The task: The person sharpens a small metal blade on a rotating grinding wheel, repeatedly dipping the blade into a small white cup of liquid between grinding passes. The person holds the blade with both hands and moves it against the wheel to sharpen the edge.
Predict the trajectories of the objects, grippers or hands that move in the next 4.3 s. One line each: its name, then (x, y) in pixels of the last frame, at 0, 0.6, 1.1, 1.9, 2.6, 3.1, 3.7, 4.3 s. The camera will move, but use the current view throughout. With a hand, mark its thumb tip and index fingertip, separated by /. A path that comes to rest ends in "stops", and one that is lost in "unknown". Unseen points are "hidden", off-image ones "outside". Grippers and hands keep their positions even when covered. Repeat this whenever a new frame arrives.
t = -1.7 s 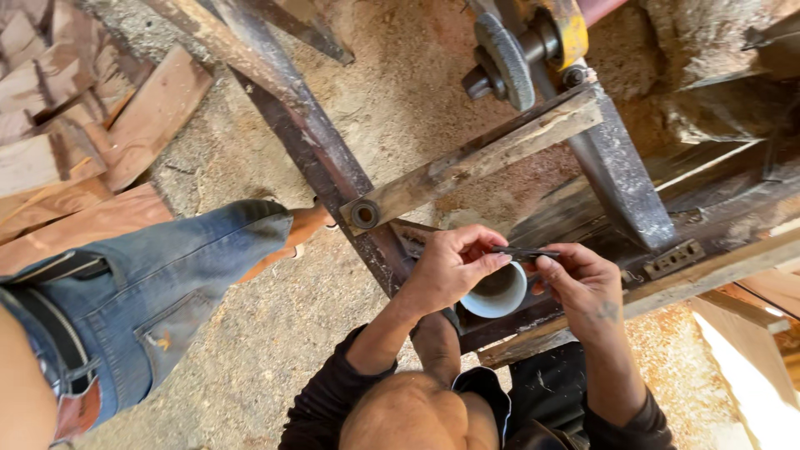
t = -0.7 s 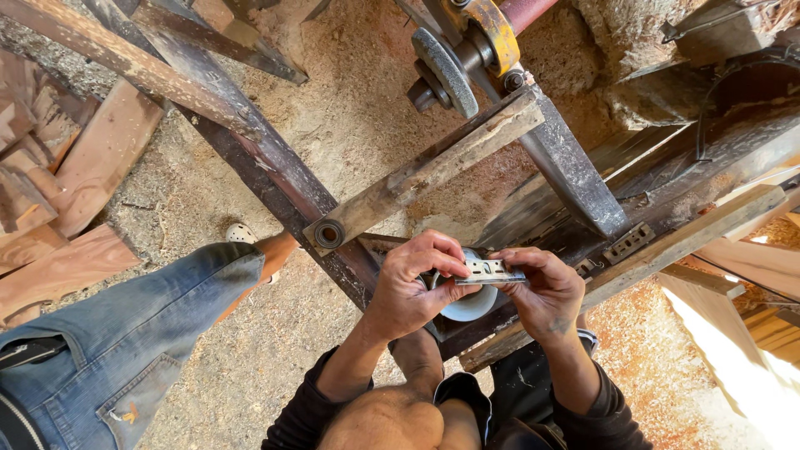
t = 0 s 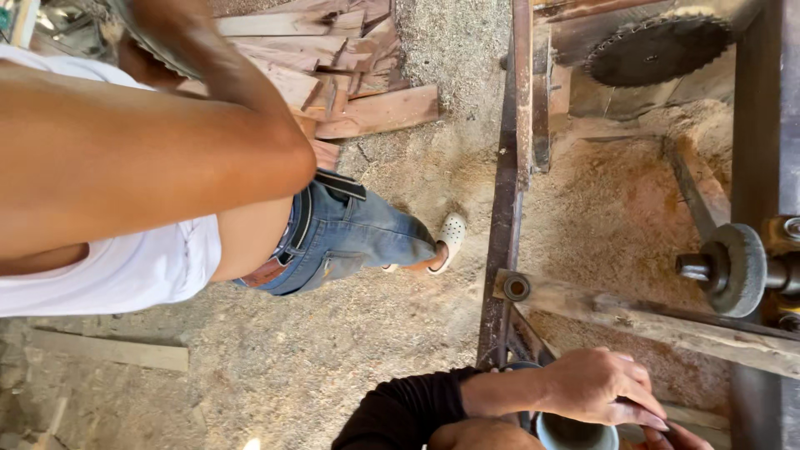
small slotted metal blade: (779, 445) outside outside outside outside outside outside outside
round metal bearing ring: (516, 288) (516, 288) (523, 292) (624, 124) hidden hidden hidden hidden
left hand: (651, 427)/(649, 416) (563, 324)/(543, 315) (528, 311)/(524, 279) (639, 131)/(626, 122) (652, 58)/(639, 68) (781, 428)/(795, 407) outside outside
right hand: (645, 415)/(641, 404) outside outside outside outside outside outside outside

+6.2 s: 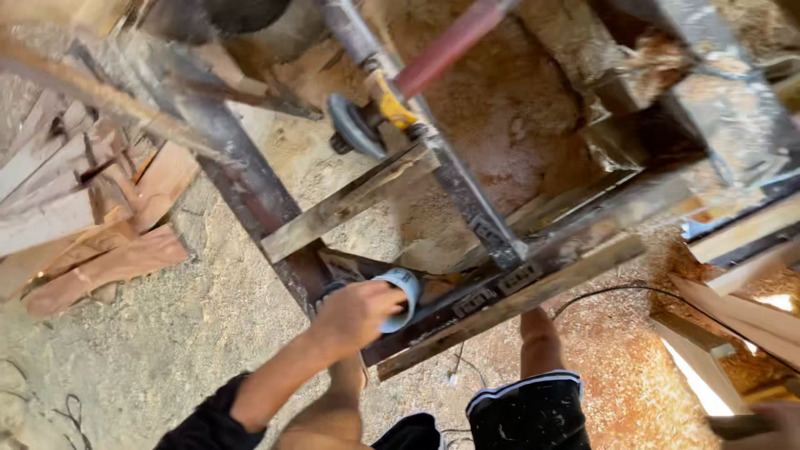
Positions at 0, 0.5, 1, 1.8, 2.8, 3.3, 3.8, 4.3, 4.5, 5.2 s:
claw hammer with wooden handle: hidden (360, 270) (326, 228) (371, 208) (379, 183) (385, 178) (794, 355) outside outside outside
left hand: (396, 314)/(401, 300) (374, 298)/(383, 276) (352, 248)/(348, 226) (394, 228)/(425, 221) (393, 200)/(399, 177) (400, 193)/(394, 167) (483, 300)/(523, 271) (620, 348)/(619, 330) (678, 288)/(676, 290) (686, 203)/(713, 205)

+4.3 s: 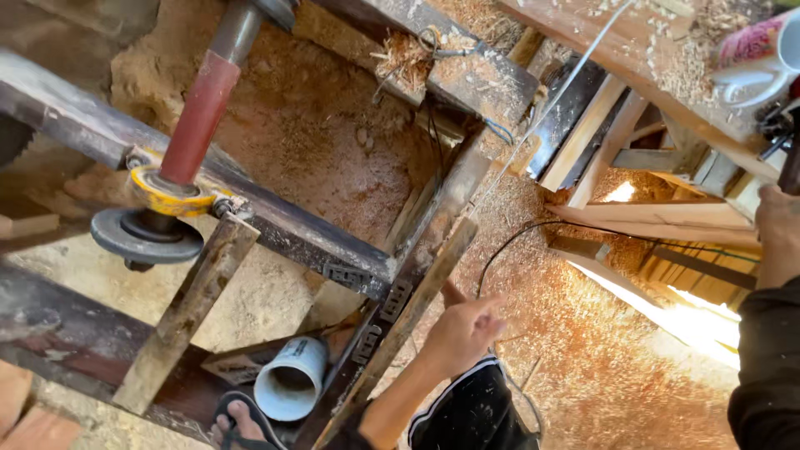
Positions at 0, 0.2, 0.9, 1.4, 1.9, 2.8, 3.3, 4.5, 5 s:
small slotted metal blade: (348, 275) (348, 275) (348, 275) (348, 275) (348, 275) (348, 275) (358, 273) (213, 341) (243, 353)
left hand: (502, 325)/(500, 303) (525, 243)/(530, 240) (499, 164)/(524, 153) (500, 168)/(519, 161) (497, 166)/(523, 157) (283, 359)/(273, 363) (345, 265)/(346, 252) (230, 360)/(231, 348) (326, 376)/(330, 376)
right hand: (756, 173)/(747, 175) (772, 174)/(766, 174) (520, 43)/(505, 23) (515, 37)/(514, 34) (512, 37)/(510, 34) (546, 138)/(540, 139) (530, 326)/(523, 324) (334, 347)/(337, 340) (306, 346)/(319, 337)

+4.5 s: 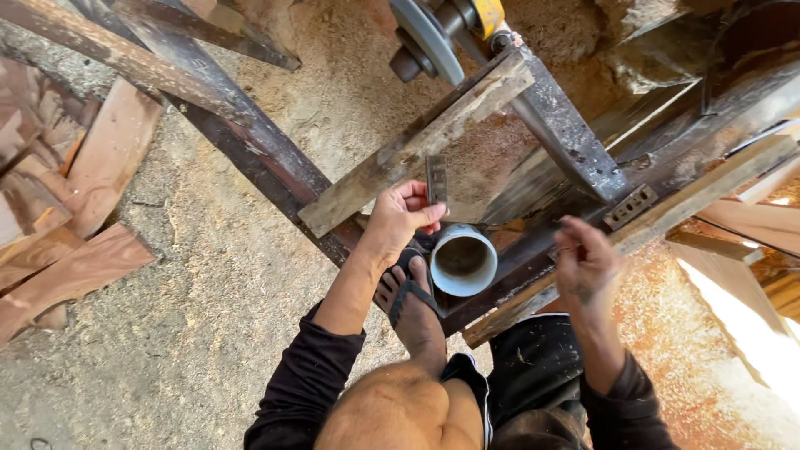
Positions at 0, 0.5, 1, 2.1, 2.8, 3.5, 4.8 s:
small slotted metal blade: (436, 183) (451, 208) (465, 230) (455, 95) (467, 90) (473, 80) (454, 96)
left hand: (443, 209)/(441, 199) (472, 271)/(474, 273) (445, 236)/(444, 239) (434, 113)/(424, 119) (453, 101)/(444, 103) (436, 111)/(428, 110) (439, 106)/(431, 113)
right hand: (560, 230)/(562, 224) (520, 221)/(528, 220) (536, 178)/(539, 175) (488, 93)/(492, 65) (477, 82)/(483, 64) (493, 65)/(503, 54) (509, 75)/(533, 51)

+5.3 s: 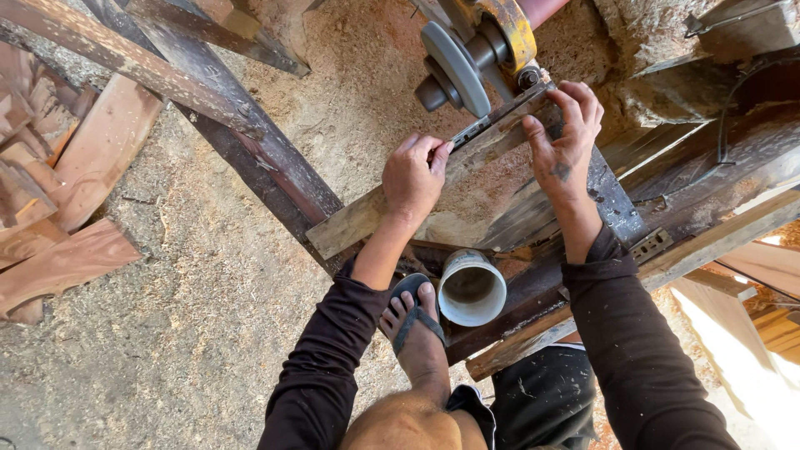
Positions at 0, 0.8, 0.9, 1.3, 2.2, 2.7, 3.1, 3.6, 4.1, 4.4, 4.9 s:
small slotted metal blade: (470, 131) (490, 120) (490, 119) (500, 111) (484, 125) (470, 132) (480, 125) (492, 116) (501, 112) (500, 112) (486, 121)
left hand: (451, 145)/(441, 149) (473, 132)/(459, 127) (467, 136)/(454, 131) (463, 139)/(451, 140) (467, 132)/(456, 137) (451, 143)/(440, 149) (465, 134)/(454, 141) (468, 138)/(455, 136) (469, 136)/(454, 137) (472, 134)/(456, 133) (473, 130)/(461, 134)
right hand: (522, 119)/(548, 95) (501, 117)/(513, 94) (505, 114)/(518, 92) (519, 102)/(530, 85) (501, 114)/(521, 80) (513, 119)/(536, 89) (494, 123)/(507, 95) (507, 108)/(520, 91) (520, 101)/(531, 83) (518, 102)/(530, 85) (500, 117)/(515, 87)

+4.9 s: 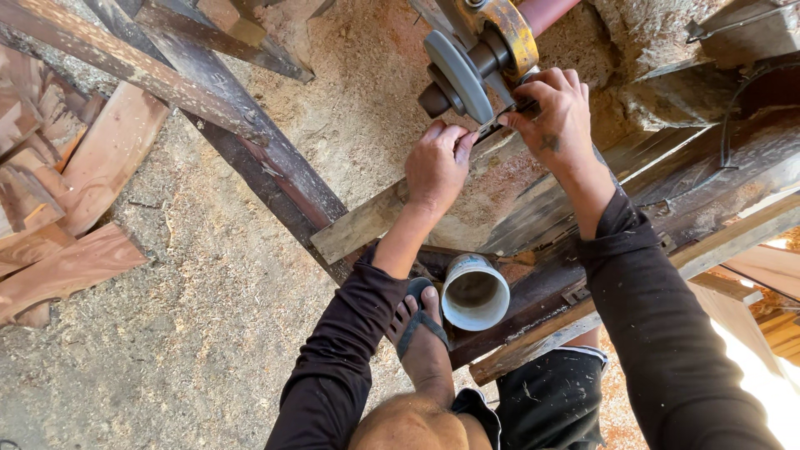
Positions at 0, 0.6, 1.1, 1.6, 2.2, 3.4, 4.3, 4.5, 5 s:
small slotted metal blade: (489, 126) (473, 137) (482, 130) (497, 122) (505, 116) hidden (505, 257) stops
left hand: (476, 136)/(464, 140) (455, 149)/(442, 156) (466, 143)/(453, 150) (473, 142)/(457, 139) (477, 142)/(459, 141) (449, 164)/(442, 167) (482, 268)/(477, 257) stops
right hand: (503, 122)/(518, 93) (514, 126)/(535, 95) (498, 130)/(509, 102) (509, 113)/(524, 94) (521, 104)/(535, 88) (512, 186)/(525, 162) (530, 263)/(535, 236) (529, 263)/(534, 236) (524, 262)/(528, 237)

